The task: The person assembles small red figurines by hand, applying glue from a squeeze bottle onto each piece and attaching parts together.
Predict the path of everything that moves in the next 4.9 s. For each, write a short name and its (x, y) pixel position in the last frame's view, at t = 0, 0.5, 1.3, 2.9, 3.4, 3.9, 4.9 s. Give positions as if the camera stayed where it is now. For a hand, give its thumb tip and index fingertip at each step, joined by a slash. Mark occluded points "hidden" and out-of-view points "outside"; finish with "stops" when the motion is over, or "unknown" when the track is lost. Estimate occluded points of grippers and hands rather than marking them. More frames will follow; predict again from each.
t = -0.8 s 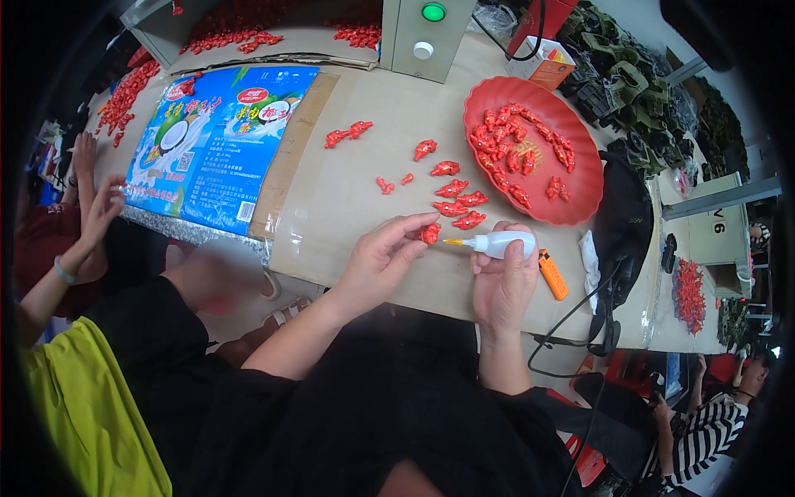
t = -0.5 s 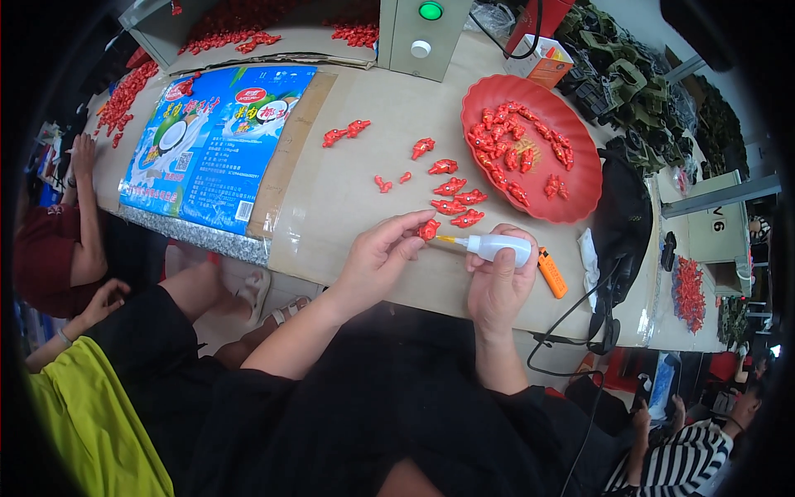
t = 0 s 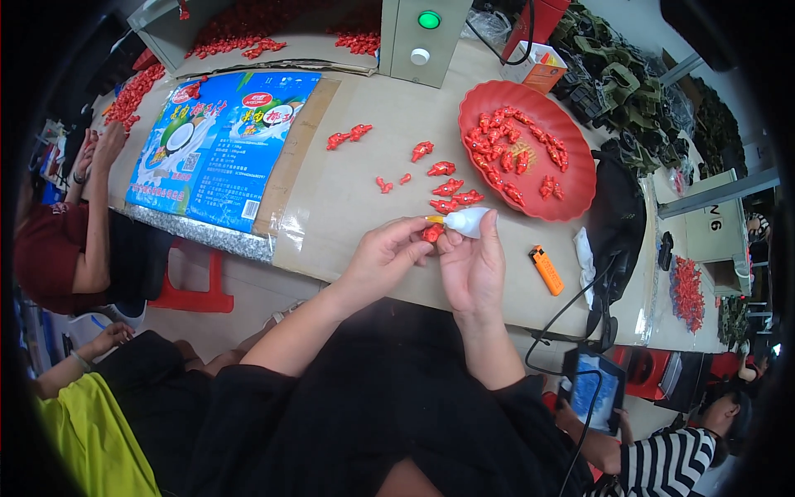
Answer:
white glue bottle with yellow nozzle: (468, 222) (498, 238) (488, 245) (485, 245) (484, 248) (483, 252) (479, 253)
right hand: (502, 213)/(477, 217) (519, 235)/(505, 225) (497, 248)/(498, 235) (489, 248)/(494, 237) (487, 252)/(496, 240) (480, 257)/(495, 242) (474, 256)/(489, 244)

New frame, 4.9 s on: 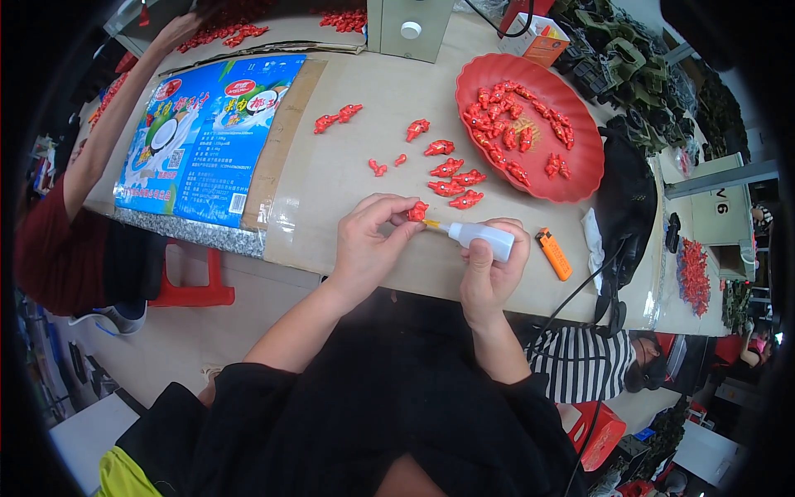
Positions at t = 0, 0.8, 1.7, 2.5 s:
small red figurine: (417, 211) (416, 212) (401, 199) (366, 210)
white glue bottle with yellow nozzle: (482, 239) (483, 233) (524, 223) (514, 225)
left hand: (418, 226)/(416, 204) (419, 227)/(415, 205) (409, 218)/(404, 195) (367, 226)/(368, 203)
right hand: (476, 242)/(492, 228) (479, 237)/(492, 223) (516, 225)/(543, 212) (413, 166)/(417, 154)

